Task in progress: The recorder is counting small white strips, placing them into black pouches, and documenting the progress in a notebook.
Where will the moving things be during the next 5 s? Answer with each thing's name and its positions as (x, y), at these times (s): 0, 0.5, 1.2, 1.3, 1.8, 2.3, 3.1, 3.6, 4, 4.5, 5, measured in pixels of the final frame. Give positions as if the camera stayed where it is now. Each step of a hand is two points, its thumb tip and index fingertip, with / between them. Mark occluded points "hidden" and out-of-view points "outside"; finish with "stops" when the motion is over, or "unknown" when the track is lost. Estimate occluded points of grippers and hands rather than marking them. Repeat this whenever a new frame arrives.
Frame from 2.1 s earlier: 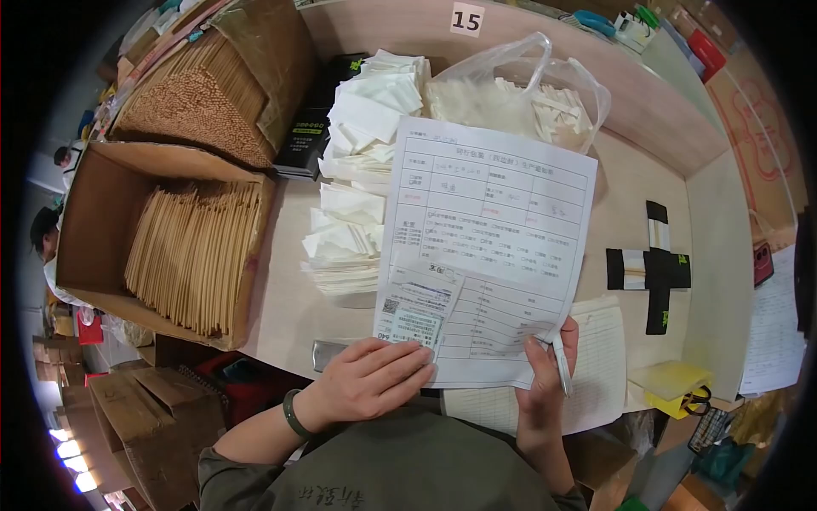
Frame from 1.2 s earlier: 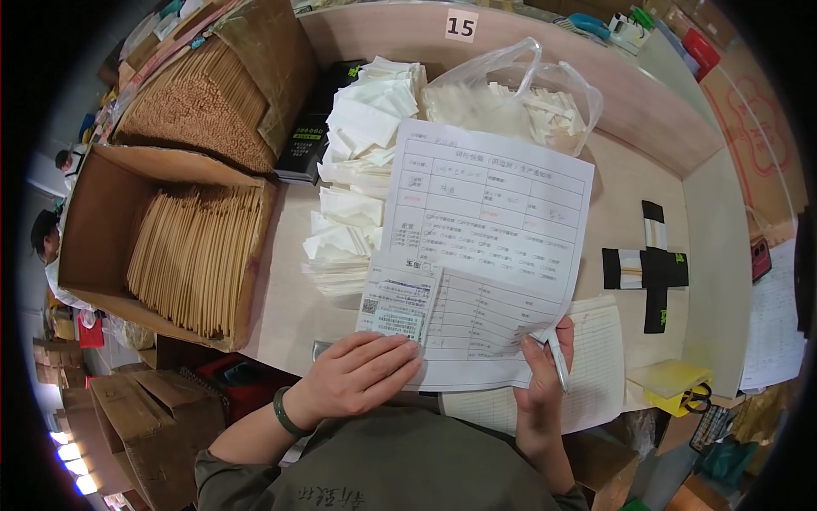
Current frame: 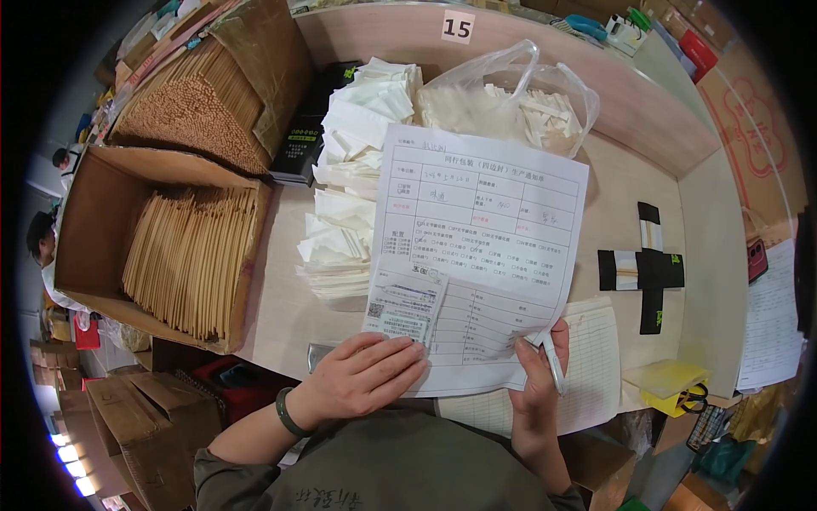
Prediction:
white printed order form: (477, 259) (474, 261) (470, 264) (472, 264) (471, 269) (470, 270) outside outside (218, 1) outside outside
white pen: (553, 362) (552, 362) (552, 362) (552, 362) (552, 363) (552, 364) (555, 333) (552, 324) (549, 318) (549, 323) (532, 318)
left hand: (399, 376)/(420, 365) (371, 351)/(396, 338) (378, 352)/(399, 349) (380, 353)/(400, 349) (383, 353)/(405, 350) (387, 357)/(408, 353) outside (266, 3)/(267, 7) (258, 7)/(260, 8) (261, 20)/(258, 19) (412, 391)/(446, 373)

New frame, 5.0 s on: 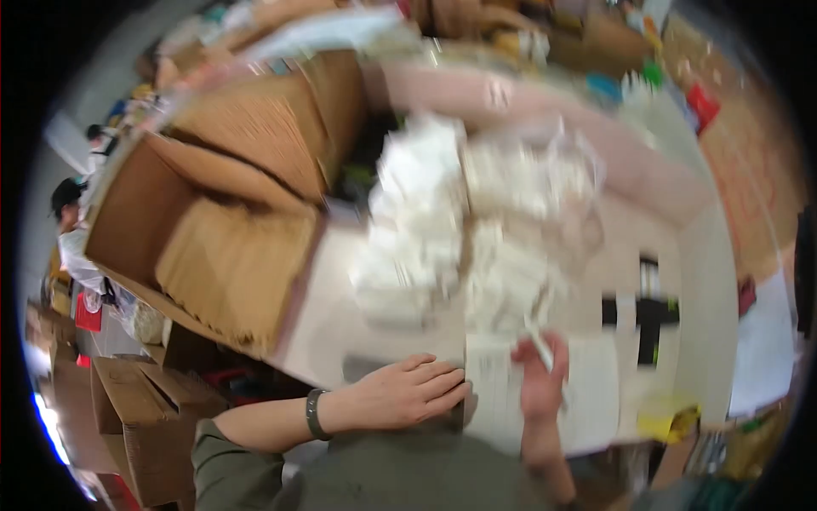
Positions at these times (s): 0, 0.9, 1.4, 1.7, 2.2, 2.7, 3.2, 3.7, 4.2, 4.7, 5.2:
white pen: (541, 349) (534, 403) (527, 403) (526, 404) (527, 403) stops
left hand: (437, 404)/(468, 388) (464, 418)/(479, 401) (463, 426)/(474, 407) (464, 426)/(475, 408) (464, 426)/(475, 407) (464, 422)/(480, 404) stops
right hand: (560, 352)/(540, 334) (499, 370)/(502, 382) (494, 373)/(504, 396) (493, 374)/(503, 396) (495, 373)/(503, 396) (499, 373)/(506, 393) stops

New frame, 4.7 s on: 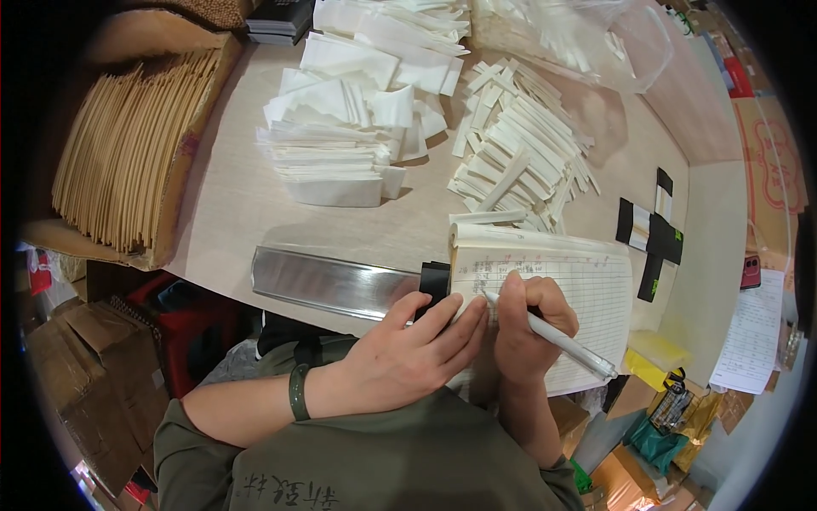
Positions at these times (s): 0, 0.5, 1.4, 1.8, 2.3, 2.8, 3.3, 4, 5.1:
white pen: (549, 333) (551, 332) (553, 332) (550, 333) (546, 333) (570, 325) (564, 331) (558, 333) (555, 333)
right hand: (509, 279)/(511, 311) (510, 279)/(511, 312) (508, 280)/(511, 313) (505, 280)/(509, 312) (505, 277)/(510, 313) (528, 274)/(532, 302) (521, 278)/(523, 309) (513, 281)/(516, 309) (506, 280)/(508, 308)

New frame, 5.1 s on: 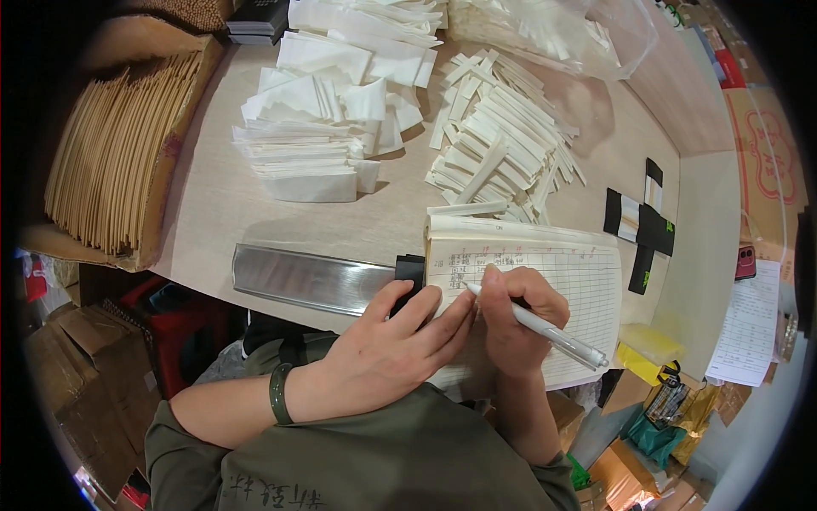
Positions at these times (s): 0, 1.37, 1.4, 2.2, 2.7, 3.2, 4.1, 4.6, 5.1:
white pen: (539, 326) (654, 405) (658, 406) hidden hidden hidden hidden hidden hidden
lined notebook: (525, 304) (549, 298) (557, 299) hidden hidden hidden hidden hidden hidden
black pouch with green logo: (410, 272) (410, 272) (410, 272) (410, 272) (410, 272) (516, 311) (504, 321) stops
pair of bamboo chopsticks: hidden hidden hidden hidden hidden hidden hidden (114, 204) (292, 230)
folded white napkin: hidden hidden hidden hidden hidden hidden (331, 169) (336, 209) (295, 266)
folded white napkin: hidden hidden hidden hidden hidden hidden hidden (293, 232) (319, 233)
left hand: (431, 349)/(459, 317) (446, 194)/(449, 176) (441, 191)/(447, 176) unknown
right hand: (486, 273)/(490, 301) (657, 417)/(666, 419) (663, 417)/(669, 419) (664, 379)/(673, 384) (665, 292)/(679, 273) (508, 271)/(513, 260) (365, 188)/(372, 180) (384, 251)/(387, 241) (341, 290)/(341, 277)

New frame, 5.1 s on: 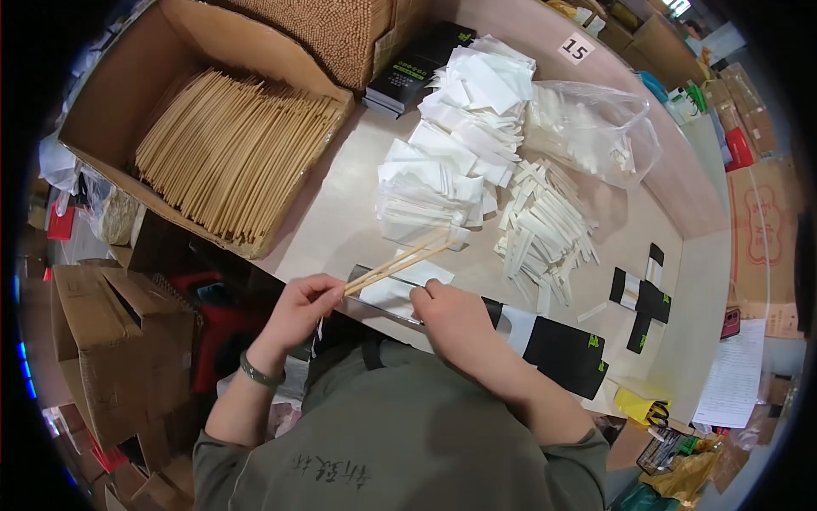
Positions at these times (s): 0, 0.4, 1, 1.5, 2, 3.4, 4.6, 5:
shiny metal filling guide: (406, 301) (406, 301) (443, 301) (413, 291) (409, 293) (512, 382) (441, 304) (426, 314)
black pouch with green logo: (539, 339) (531, 339) (553, 347) (634, 331) (643, 228) stops
black pouch with green logo: hidden hidden hidden (529, 342) (529, 342) (562, 360) (548, 353) (533, 343)
filled black pouch bundle: (641, 295) (641, 295) (641, 295) (641, 295) (634, 305) (630, 212) stops
filled black pouch bundle: (648, 296) (648, 296) (648, 296) (648, 296) (636, 263) (624, 196) stops
pair of bamboo chopsticks: (393, 266) (420, 313) hidden hidden hidden hidden hidden hidden
folded white napkin: (389, 293) (424, 303) hidden hidden hidden hidden hidden hidden
left hand: (337, 287)/(344, 290) (376, 299)/(373, 293) (440, 324)/(450, 274) (392, 328)/(378, 304) (395, 327)/(376, 302) (455, 400)/(472, 375) (408, 316)/(416, 282) (409, 333)/(445, 291)
right hand: (421, 317)/(423, 307) (457, 350)/(476, 333) (473, 339)/(477, 321) (617, 299)/(633, 282) (628, 292)/(643, 279) (474, 359)/(489, 322) (485, 334)/(500, 343) (454, 323)/(460, 321)

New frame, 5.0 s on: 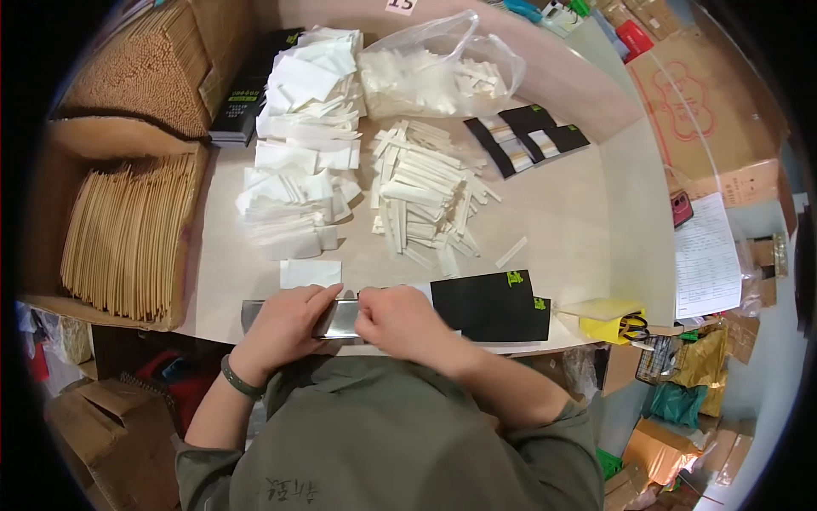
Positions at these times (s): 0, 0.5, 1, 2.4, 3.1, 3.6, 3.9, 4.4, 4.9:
shiny metal filling guide: (334, 319) (310, 316) (310, 316) (311, 300) (442, 356) (349, 316) (332, 330) (318, 316) (318, 316)
black pouch with green logo: (453, 308) (453, 303) (453, 303) (455, 301) (566, 241) stops
black pouch with green logo: hidden hidden hidden hidden (490, 314) (479, 313) (465, 314) (449, 307) (449, 307)
folded white napkin: (310, 273) (310, 273) (282, 269) hidden hidden hidden hidden hidden hidden
small white wrapped strip: (512, 252) (495, 236) hidden hidden hidden hidden hidden hidden hidden
left hand: (326, 343)/(340, 291) (160, 285)/(152, 271) (155, 268)/(153, 265) (337, 325)/(313, 268) (395, 388)/(401, 360) (328, 340)/(321, 310) (319, 349)/(322, 310) (168, 269)/(158, 261) (155, 271)/(152, 267)
right hand: (362, 318)/(370, 313) (498, 237)/(498, 232) (333, 269)/(336, 263) (379, 331)/(379, 307) (404, 337)/(395, 301) (400, 320)/(418, 327) (380, 322)/(395, 324) (395, 241)/(400, 238) (318, 262)/(325, 258)

